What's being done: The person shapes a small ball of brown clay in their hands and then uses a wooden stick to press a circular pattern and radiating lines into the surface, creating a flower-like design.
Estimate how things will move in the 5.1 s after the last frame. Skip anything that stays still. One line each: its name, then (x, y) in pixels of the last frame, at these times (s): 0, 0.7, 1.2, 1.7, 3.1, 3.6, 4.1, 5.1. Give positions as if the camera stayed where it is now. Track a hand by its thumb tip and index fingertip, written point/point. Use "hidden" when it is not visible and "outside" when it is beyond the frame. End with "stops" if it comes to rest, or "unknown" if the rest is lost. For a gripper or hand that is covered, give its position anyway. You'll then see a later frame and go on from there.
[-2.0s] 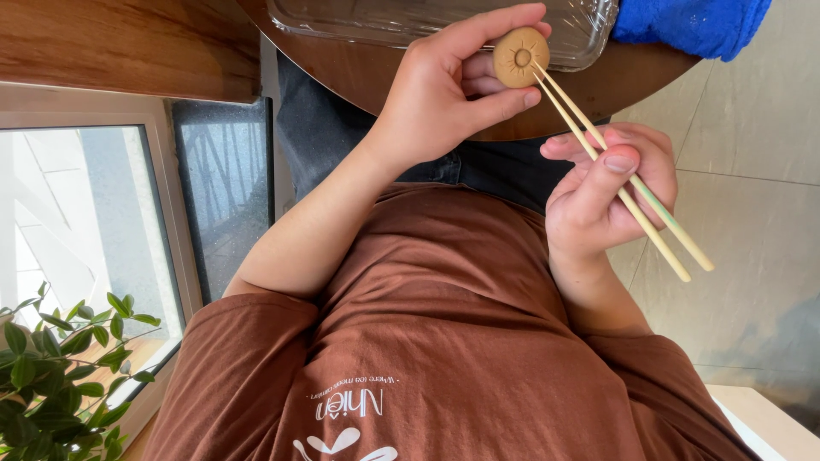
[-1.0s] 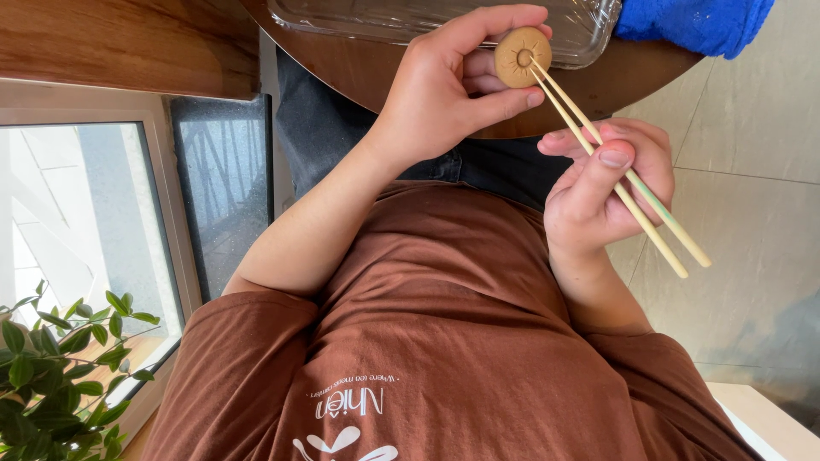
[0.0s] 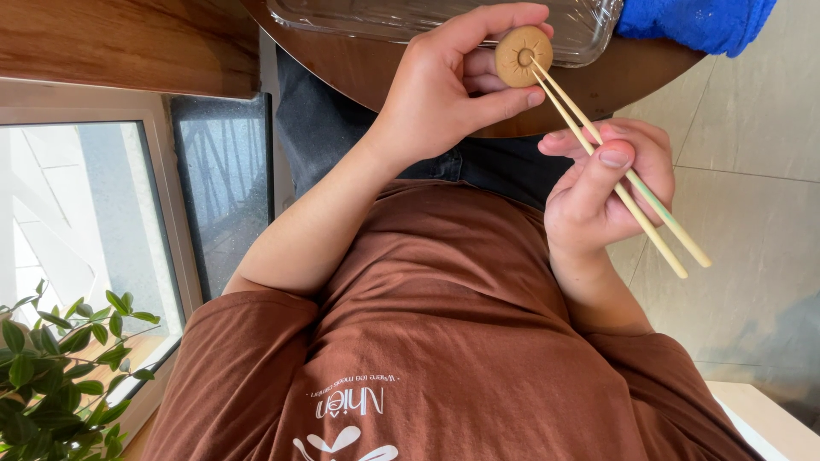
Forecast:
left hand: (542, 101)/(540, 13) (536, 85)/(532, 7) (545, 93)/(542, 16) (545, 93)/(538, 21) (544, 94)/(539, 22) (534, 82)/(543, 17) (543, 94)/(539, 19) (545, 104)/(536, 28)
right hand: (617, 139)/(594, 138) (642, 147)/(602, 152) (631, 141)/(600, 140) (626, 138)/(596, 138) (618, 139)/(595, 135) (633, 142)/(594, 148) (625, 141)/(595, 142) (618, 140)/(587, 144)

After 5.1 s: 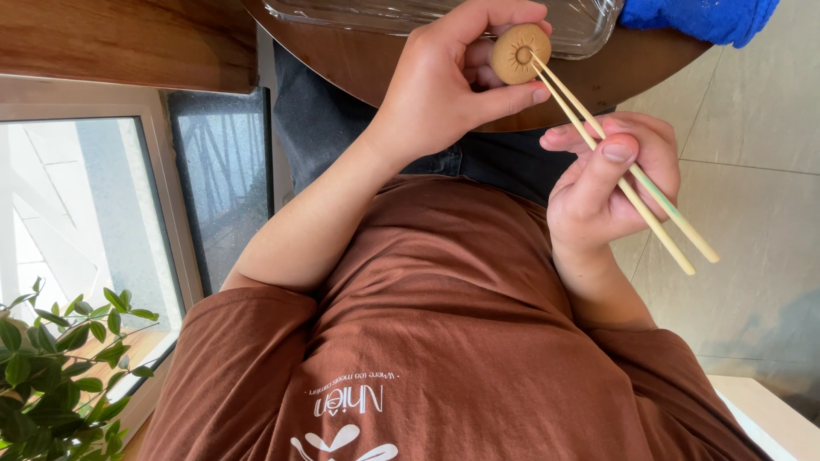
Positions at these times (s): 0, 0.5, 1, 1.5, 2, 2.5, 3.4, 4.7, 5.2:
brown clay ball with flower pattern: (520, 54) (521, 53) (528, 35) (527, 51) (526, 52) (524, 50) (518, 52) (519, 54) (517, 48)
left hand: (547, 96)/(539, 16) (547, 95)/(538, 14) (541, 78)/(536, 7) (548, 86)/(545, 13) (547, 84)/(546, 13) (545, 84)/(546, 13) (548, 90)/(551, 5) (549, 93)/(541, 20) (548, 89)/(538, 14)
right hand: (622, 132)/(591, 137) (620, 135)/(590, 135) (636, 139)/(590, 147) (628, 136)/(596, 138) (622, 136)/(593, 135) (620, 136)/(595, 132) (639, 138)/(599, 142) (620, 135)/(591, 134) (637, 140)/(601, 144)

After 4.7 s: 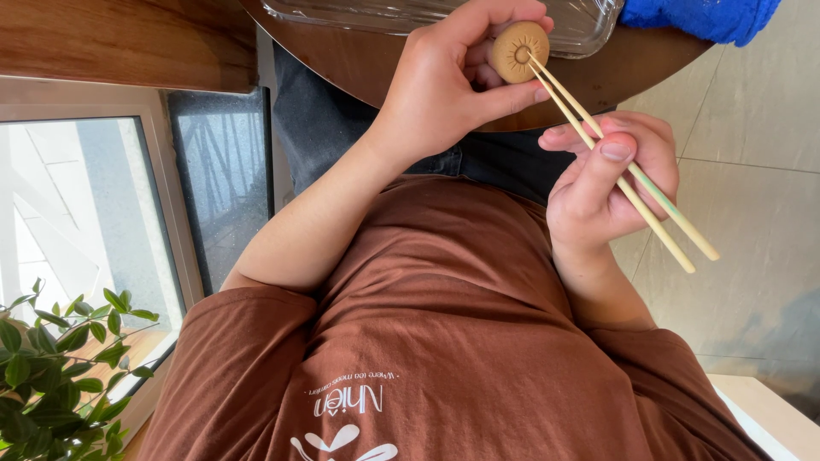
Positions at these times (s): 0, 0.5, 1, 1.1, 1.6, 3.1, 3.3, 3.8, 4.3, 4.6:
brown clay ball with flower pattern: (519, 53) (517, 46) (528, 43) (528, 43) (529, 48) (530, 38) (527, 39) (525, 40) (530, 33) (498, 16)
pair of pointed wooden sticks: (619, 161) (628, 168) (632, 166) (631, 164) (628, 163) (677, 154) (750, 139) (762, 142) (791, 35) outside
left hand: (550, 92)/(541, 18) (548, 88)/(538, 12) (544, 81)/(536, 15) (542, 82)/(540, 11) (539, 87)/(548, 11) (542, 79)/outside (536, 74)/outside (516, 66)/outside (532, 80)/outside (520, 72)/outside
right hand: (620, 134)/(591, 133) (637, 139)/(601, 142) (642, 139)/(605, 139) (642, 138)/(605, 138) (634, 133)/(604, 135) (702, 130)/(666, 121) (783, 115)/(745, 104) (801, 118)/(760, 109) outside/(766, 19) outside/(589, 14)

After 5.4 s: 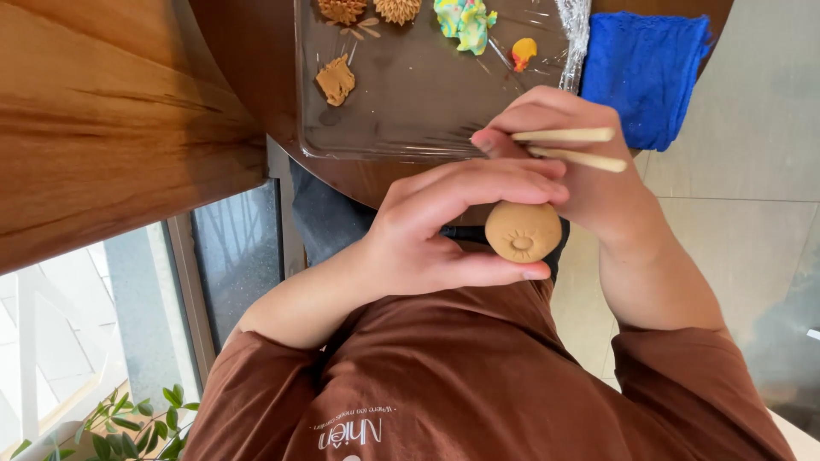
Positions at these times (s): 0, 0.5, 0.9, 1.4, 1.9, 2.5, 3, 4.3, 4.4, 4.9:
brown clay ball with flower pattern: (523, 230) (519, 158) (545, 140) (538, 128) (489, 164) (478, 203) (488, 217) (492, 220) (491, 220) (481, 191)
pair of pointed wooden sticks: (553, 145) (736, 119) (725, 126) (679, 188) (651, 176) (631, 213) (631, 234) (625, 241) (625, 241) (621, 234)
left hand: (545, 274)/(543, 193) (540, 201)/(526, 123) (567, 178)/(554, 104) (547, 171)/(542, 98) (509, 194)/(488, 136) (504, 229)/(481, 175) (515, 240)/(488, 193) (520, 243)/(493, 197) (520, 243)/(492, 197) (508, 213)/(485, 164)
right hand: (486, 142)/(486, 145) (717, 89)/(698, 102) (734, 98)/(707, 113) (653, 154)/(659, 146) (630, 142)/(603, 154) (639, 188)/(613, 190) (645, 212)/(612, 213) (641, 224)/(618, 220) (644, 223)/(621, 218) (626, 214)/(604, 208)

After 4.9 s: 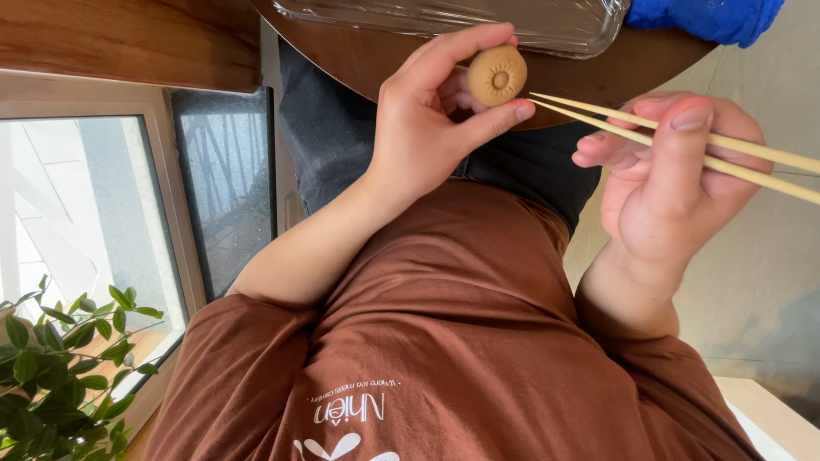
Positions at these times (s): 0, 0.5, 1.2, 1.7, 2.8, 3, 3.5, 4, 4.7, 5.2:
brown clay ball with flower pattern: (497, 76) (507, 54) (509, 57) (508, 62) (528, 148) (525, 149) (523, 150) (523, 149) (523, 150) (513, 135)
pair of pointed wooden sticks: (679, 137) (681, 126) (673, 124) (676, 130) (693, 230) (690, 230) (687, 229) (685, 227) (685, 227) (699, 201)
left hand: (530, 109)/(506, 34) (519, 92)/(510, 17) (519, 96)/(513, 21) (520, 101)/(510, 26) (550, 197)/(530, 108) (549, 197)/(528, 111) (549, 199)/(524, 112) (549, 199)/(525, 111) (547, 201)/(523, 113) (540, 186)/(505, 103)
right hand: (694, 102)/(658, 106) (680, 85)/(663, 84) (663, 81)/(644, 85) (674, 88)/(644, 95) (761, 225)/(712, 213) (752, 222)/(709, 214) (747, 223)/(705, 215) (741, 221)/(705, 210) (740, 222)/(705, 211) (767, 211)/(715, 196)

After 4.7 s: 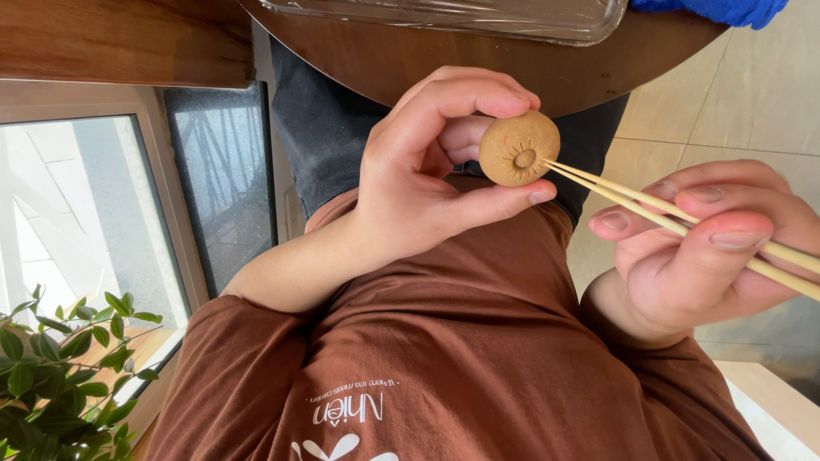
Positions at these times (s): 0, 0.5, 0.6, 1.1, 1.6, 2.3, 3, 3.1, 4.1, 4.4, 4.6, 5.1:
brown clay ball with flower pattern: (519, 149) (509, 132) (508, 130) (519, 150) (500, 100) (522, 125) (520, 127) (521, 126) (521, 129) (519, 131) (521, 132) (522, 139)
pair of pointed wooden sticks: (692, 227) (707, 197) (703, 200) (700, 176) (695, 159) (692, 189) (687, 188) (686, 187) (684, 187) (683, 189) stops
left hand: (546, 201)/(519, 110) (538, 184)/(500, 99) (538, 180)/(500, 97) (544, 199)/(518, 113) (534, 145)/(509, 51) (542, 162)/(530, 77) (541, 161)/(527, 79) (541, 161)/(526, 79) (541, 164)/(526, 82) (542, 166)/(527, 84) (542, 170)/(527, 85) (541, 176)/(530, 92)
right hand: (751, 223)/(714, 209) (781, 210)/(724, 191) (756, 187)/(706, 177) (663, 131)/(633, 151) (756, 133)/(708, 136) (761, 169)/(703, 172) (750, 169)/(700, 170) (750, 170)/(700, 168) (744, 165)/(691, 168) (745, 167)/(693, 169) (744, 168)/(694, 171) (751, 173)/(691, 175)

